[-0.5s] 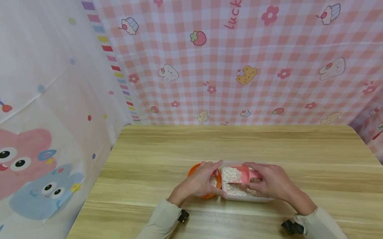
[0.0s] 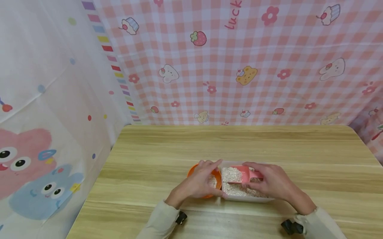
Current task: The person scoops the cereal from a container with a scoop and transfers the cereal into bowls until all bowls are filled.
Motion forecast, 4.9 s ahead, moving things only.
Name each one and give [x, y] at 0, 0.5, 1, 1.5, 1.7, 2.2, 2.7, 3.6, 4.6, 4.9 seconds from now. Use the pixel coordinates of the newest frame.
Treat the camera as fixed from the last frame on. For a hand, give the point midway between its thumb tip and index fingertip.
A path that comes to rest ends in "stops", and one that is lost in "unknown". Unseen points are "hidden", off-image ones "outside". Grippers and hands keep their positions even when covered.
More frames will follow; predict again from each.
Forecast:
pink plastic scoop: [242, 175] [243, 175] [243, 175] [244, 174] [245, 173] [247, 173] [247, 172] [243, 169] [227, 170] [224, 171]
left hand: [223, 174] [213, 170] [203, 167] [199, 174] [199, 175] unknown
right hand: [240, 173] [240, 173] [241, 173] [241, 172] [242, 172] [245, 172] [244, 171] [240, 168] [224, 169] [222, 169]

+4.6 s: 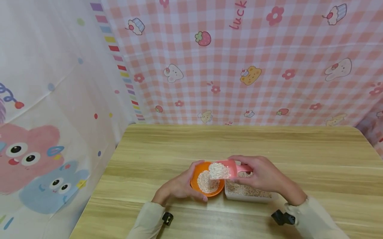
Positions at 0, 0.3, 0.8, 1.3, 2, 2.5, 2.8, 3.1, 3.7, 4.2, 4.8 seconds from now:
pink plastic scoop: [230, 169] [227, 170] [224, 172] [222, 173] [222, 175] [223, 176] [223, 174] [224, 172] [240, 167] [256, 169] [266, 175]
left hand: [205, 176] [205, 176] [205, 175] [205, 175] [205, 175] [205, 176] [205, 176] [205, 176] [205, 176] [205, 174] [218, 168]
right hand: [227, 168] [225, 168] [220, 170] [217, 170] [217, 172] [217, 174] [218, 173] [221, 171] [235, 167] [250, 169] [261, 173]

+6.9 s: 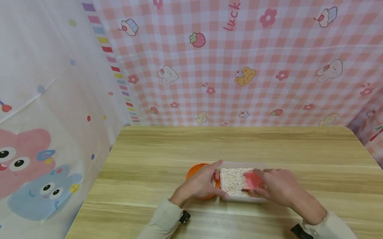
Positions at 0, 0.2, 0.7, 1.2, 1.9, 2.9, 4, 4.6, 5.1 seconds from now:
pink plastic scoop: [256, 181] [253, 180] [247, 179] stops
left hand: [224, 174] [224, 174] [224, 174] [224, 174] [223, 174] [223, 174] [222, 171] [203, 167] [197, 172]
right hand: [248, 180] [246, 180] [240, 179] [240, 178] [242, 178] stops

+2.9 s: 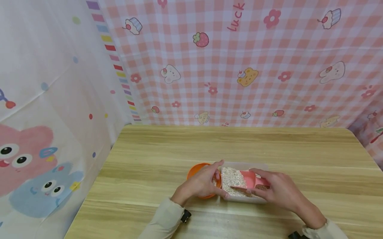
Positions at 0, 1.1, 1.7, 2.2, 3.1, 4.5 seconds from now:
pink plastic scoop: [248, 180] [248, 179] [248, 179] [248, 179] [249, 179] [238, 170]
left hand: [225, 174] [224, 171] [204, 167] [198, 172] [201, 176] [201, 176]
right hand: [245, 177] [245, 178] [246, 178] [245, 178] [245, 178] [234, 170]

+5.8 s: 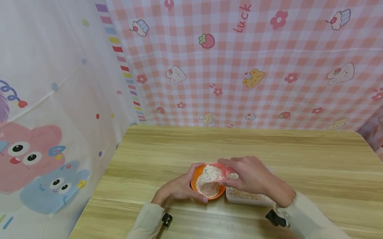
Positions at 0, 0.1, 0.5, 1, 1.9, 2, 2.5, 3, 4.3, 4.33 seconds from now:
pink plastic scoop: [222, 172] [222, 172] [221, 171] [220, 168] [224, 167] [224, 167] [242, 165] [259, 173] [264, 186] [264, 186]
left hand: [205, 177] [205, 177] [205, 177] [205, 177] [205, 177] [205, 177] [205, 177] [205, 177] [228, 176] [228, 176]
right hand: [217, 170] [217, 170] [215, 169] [214, 167] [218, 166] [219, 167] [236, 165] [254, 173] [257, 186] [257, 186]

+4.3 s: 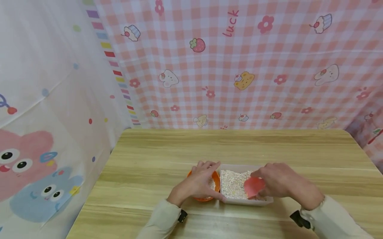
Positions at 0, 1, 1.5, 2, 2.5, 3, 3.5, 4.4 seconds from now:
pink plastic scoop: [257, 185] [248, 183] stops
right hand: [250, 186] [240, 183] [237, 182] [238, 181] [238, 182] [241, 181] [243, 179] [243, 178]

